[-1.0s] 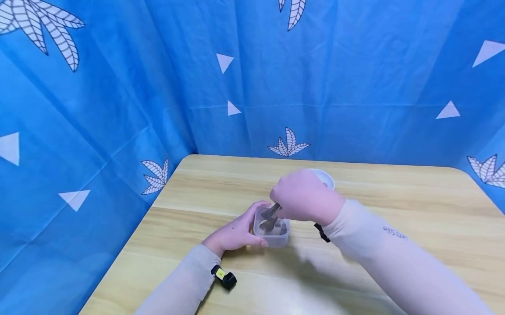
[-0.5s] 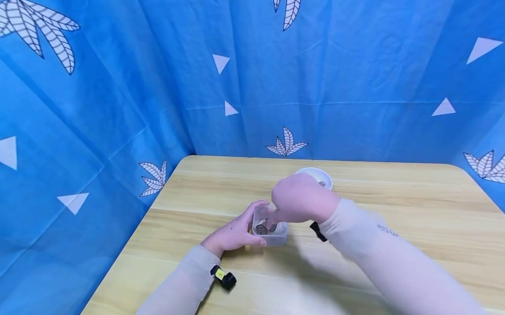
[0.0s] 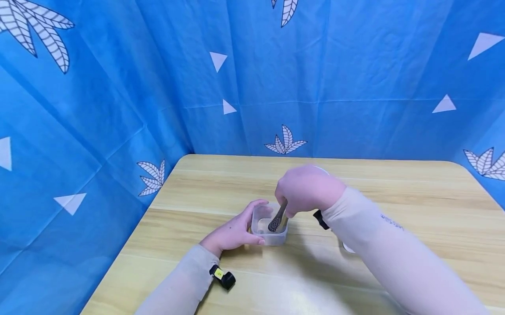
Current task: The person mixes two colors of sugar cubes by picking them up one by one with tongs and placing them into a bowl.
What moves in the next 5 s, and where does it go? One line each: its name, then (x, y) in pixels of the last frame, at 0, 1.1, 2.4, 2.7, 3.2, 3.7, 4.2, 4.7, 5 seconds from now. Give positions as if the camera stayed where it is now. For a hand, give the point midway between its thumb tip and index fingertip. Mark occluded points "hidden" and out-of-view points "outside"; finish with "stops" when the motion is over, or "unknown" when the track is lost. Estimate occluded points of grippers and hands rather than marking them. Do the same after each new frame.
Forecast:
metal tongs: (282, 212) (276, 209) (337, 180) (338, 181) (330, 185) (307, 202) (290, 209) stops
brown sugar cube: hidden (261, 223) (311, 186) hidden hidden hidden hidden hidden hidden
right hand: (288, 213) (280, 211) (343, 181) (345, 183) (337, 188) (312, 204) (295, 214) stops

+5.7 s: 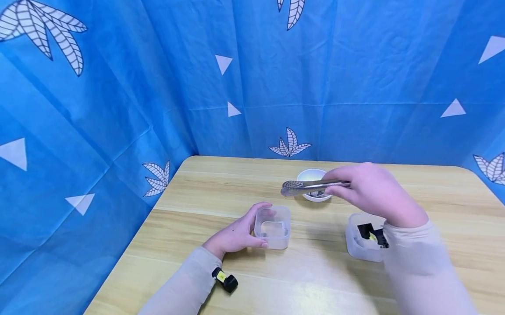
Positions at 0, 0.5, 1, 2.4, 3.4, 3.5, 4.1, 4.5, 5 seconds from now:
metal tongs: (315, 186) (345, 179) (346, 180) (286, 219) (286, 220) (286, 221) (284, 222) (300, 204) (348, 177)
brown sugar cube: (264, 234) (264, 234) (264, 234) hidden hidden hidden (263, 231) (273, 210) (321, 181)
right hand: (321, 189) (351, 179) (352, 182) (287, 221) (288, 222) (288, 223) (289, 227) (306, 204) (354, 179)

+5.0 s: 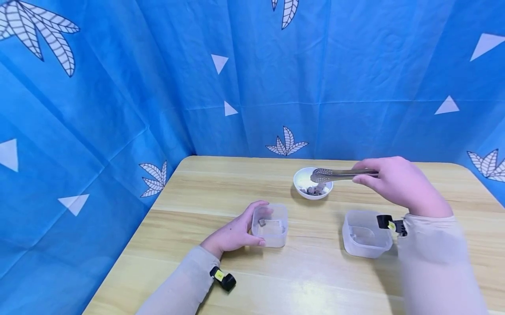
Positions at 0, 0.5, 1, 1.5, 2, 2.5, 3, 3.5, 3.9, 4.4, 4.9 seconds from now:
metal tongs: (343, 174) (339, 178) (325, 184) (294, 207) (281, 215) (284, 213) (304, 196) (332, 179) (338, 177) (338, 177) (335, 173)
brown sugar cube: (261, 222) (261, 222) (261, 222) (261, 222) (262, 223) (263, 223) (276, 201) (304, 183) hidden hidden hidden
right hand: (350, 176) (344, 180) (332, 185) (299, 206) (286, 219) (289, 215) (310, 197) (340, 180) (346, 178) stops

